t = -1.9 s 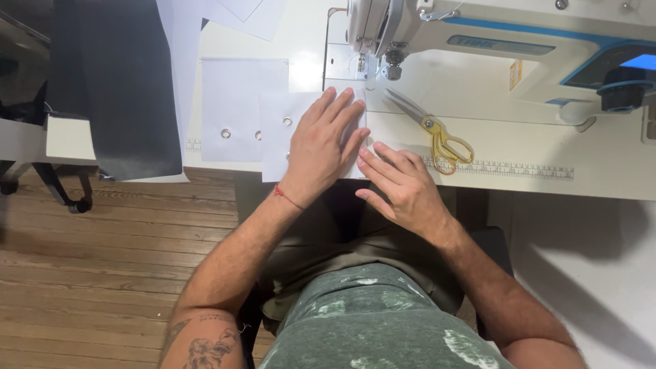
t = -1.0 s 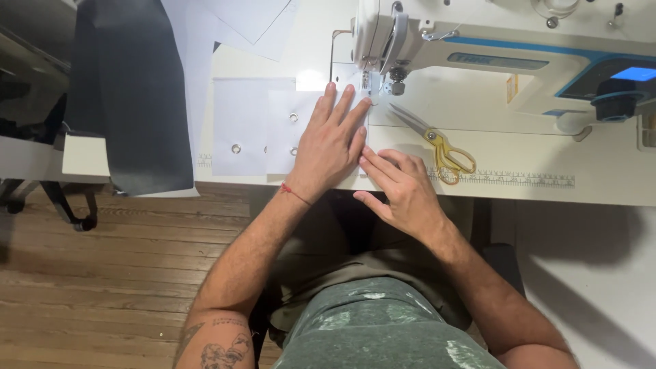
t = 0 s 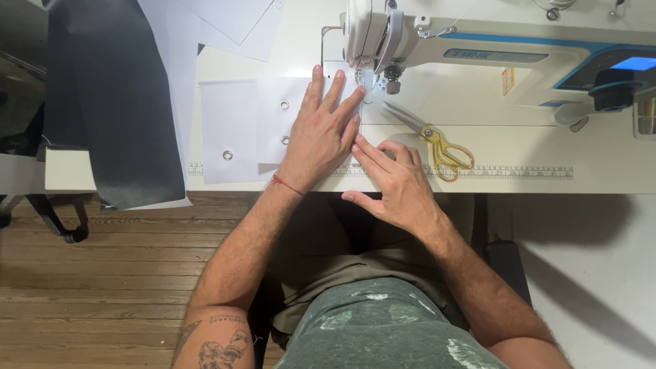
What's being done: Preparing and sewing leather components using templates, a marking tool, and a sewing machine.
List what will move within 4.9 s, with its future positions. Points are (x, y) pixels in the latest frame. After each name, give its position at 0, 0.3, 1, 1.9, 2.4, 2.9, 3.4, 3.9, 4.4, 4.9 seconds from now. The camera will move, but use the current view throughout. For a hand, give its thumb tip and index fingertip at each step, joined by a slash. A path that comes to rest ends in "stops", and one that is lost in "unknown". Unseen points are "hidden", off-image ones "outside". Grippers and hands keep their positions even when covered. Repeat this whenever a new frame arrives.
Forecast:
white fabric piece with two eyelets: (305, 121) (305, 122) (304, 122) (306, 123) (306, 124) (307, 121) (307, 117) (307, 116) (308, 112) (306, 105)
left hand: (356, 117)/(363, 89) (356, 117)/(363, 88) (359, 117)/(360, 88) (356, 119)/(344, 77) (360, 123)/(341, 76) (361, 122)/(343, 75) (362, 117)/(342, 70) (361, 117)/(342, 70) (363, 113)/(343, 65) (362, 107)/(343, 59)
right hand: (342, 193)/(355, 148) (344, 193)/(355, 148) (342, 197)/(353, 151) (343, 197)/(356, 152) (346, 195)/(359, 155) (518, 151)/(570, 113) (517, 144)/(560, 115) (524, 130)/(538, 118) (355, 200)/(373, 148) (338, 193)/(354, 144)

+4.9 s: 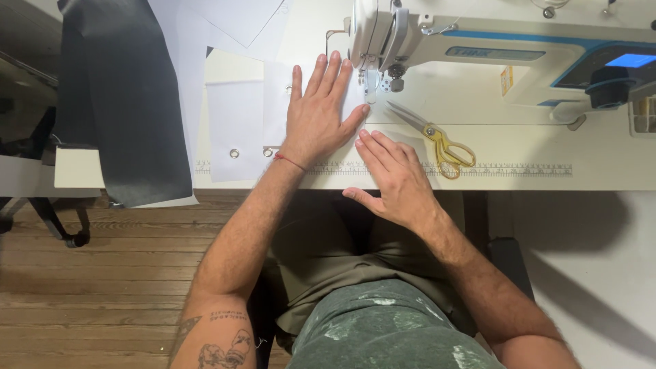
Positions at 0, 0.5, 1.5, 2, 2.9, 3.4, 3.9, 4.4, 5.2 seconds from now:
white fabric piece with two eyelets: (313, 105) (312, 97) (311, 80) (311, 70) (311, 58) (315, 51) (315, 45) (318, 40) (316, 34)
left hand: (366, 106)/(348, 61) (366, 99)/(347, 54) (356, 99)/(356, 61) (356, 97)/(351, 55) (357, 93)/(355, 38) (355, 90)/(356, 35) (354, 80)/(357, 27) (359, 74)/(358, 18) (354, 62)/(357, 23)
right hand: (344, 190)/(359, 142) (342, 186)/(359, 136) (340, 169)/(359, 120) (344, 158)/(360, 111) (342, 147)/(360, 101) (392, 136)/(412, 109) (503, 132)/(545, 108) (513, 136)/(539, 117) (514, 141)/(536, 122)

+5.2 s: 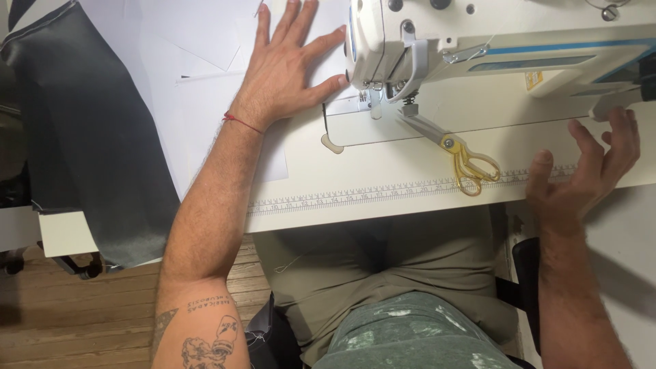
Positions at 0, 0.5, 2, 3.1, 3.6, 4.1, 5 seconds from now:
white fabric piece with two eyelets: (300, 49) (290, 51) (280, 126) (281, 133) (279, 130) (168, 28) (289, 179)
white fabric piece with two eyelets: (209, 121) (209, 121) (209, 121) (209, 121) (209, 121) (209, 121) (251, 197)
gold-handled scissors: (455, 147) (454, 146) (373, 185) (346, 129) (351, 142) (447, 184) (507, 144)
left hand: (349, 78)/(346, 27) (345, 75)/(332, 22) (306, 81)/(295, 82) (309, 79)/(298, 84) (285, 80)/(295, 81) (186, 75)/(190, 77) (301, 235)/(304, 225)
right hand: (546, 151)/(571, 125) (474, 179)/(490, 171) (391, 197)/(381, 243) (360, 127)/(360, 174) (362, 150)/(366, 192) (447, 223)/(460, 212) (534, 175)/(529, 153)

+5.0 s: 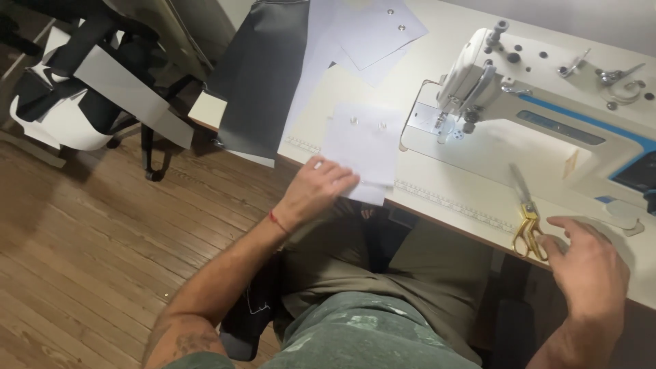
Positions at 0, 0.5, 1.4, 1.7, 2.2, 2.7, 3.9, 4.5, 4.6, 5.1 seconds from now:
white fabric piece with two eyelets: (361, 152) (219, 63) (260, 95) stops
white fabric piece with two eyelets: (333, 144) (241, 44) (274, 68) stops
white fabric piece with two eyelets: (377, 34) (377, 34) (395, 18) (384, 131) (409, 201) (410, 184) (417, 174) (397, 163) (394, 160) (391, 152)
left hand: (350, 186)/(358, 178) (213, 70)/(210, 59) (379, 58)/(376, 53) (365, 137)/(388, 108) (405, 160)/(410, 150) (403, 156)/(406, 157) (388, 181)/(398, 163) (421, 190)/(413, 152) (423, 179)/(416, 151) (424, 172)/(422, 154)
right hand: (546, 239)/(550, 224) (528, 214)/(531, 206) (440, 221)/(445, 211) (419, 210)/(456, 173) (442, 179)/(450, 167) (450, 170)/(447, 165) (457, 187)/(445, 174) (445, 221)/(434, 205) (436, 222)/(427, 206) (419, 222)/(417, 204)

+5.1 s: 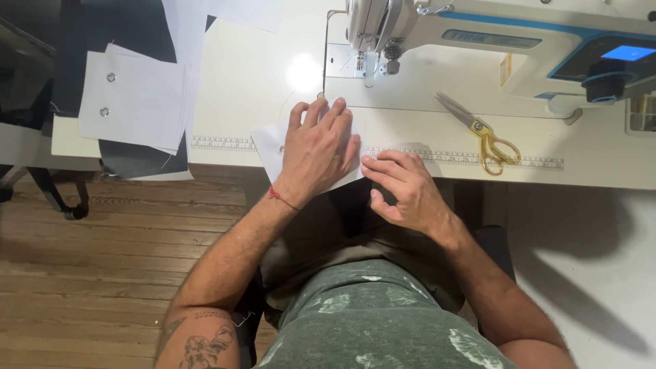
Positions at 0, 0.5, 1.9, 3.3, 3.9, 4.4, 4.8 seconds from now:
white fabric piece with two eyelets: (306, 151) (308, 123) (312, 104) (312, 105) (312, 100) (312, 97) (312, 95)
left hand: (358, 136)/(350, 114) (355, 119)/(358, 94) (353, 103)/(359, 82) (355, 105)/(365, 81) (358, 100)/(351, 73) (358, 98)/(347, 53) (359, 99)/(347, 55)
right hand: (370, 191)/(362, 173) (356, 178)/(352, 156) (344, 173)/(355, 141) (344, 175)/(354, 143) (338, 177)/(355, 138) (498, 121)/(541, 102) (500, 137)/(531, 109)

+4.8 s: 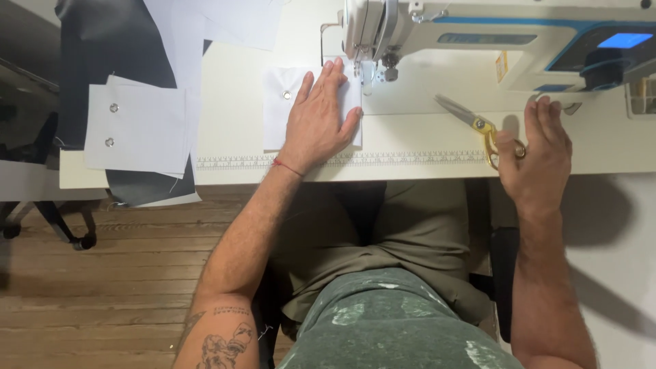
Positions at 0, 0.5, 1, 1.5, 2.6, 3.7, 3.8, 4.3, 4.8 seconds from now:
white fabric piece with two eyelets: (312, 108) (311, 112) (309, 107) (310, 101) (311, 86) (309, 68) (309, 67) (308, 61) (308, 53)
left hand: (358, 108)/(343, 66) (357, 112)/(343, 74) (357, 108)/(342, 68) (357, 102)/(337, 53) (356, 97)/(344, 49) (353, 87)/(343, 58) (352, 87)/(346, 54) (352, 81)/(347, 46) (354, 73)/(353, 32)
right hand: (503, 133)/(531, 103) (490, 131)/(545, 95) (326, 197)/(349, 144) (322, 198)/(350, 138) (321, 183)/(352, 123) (321, 170)/(353, 106) (321, 168)/(353, 106) (319, 162)/(354, 98) (467, 144)/(525, 100)

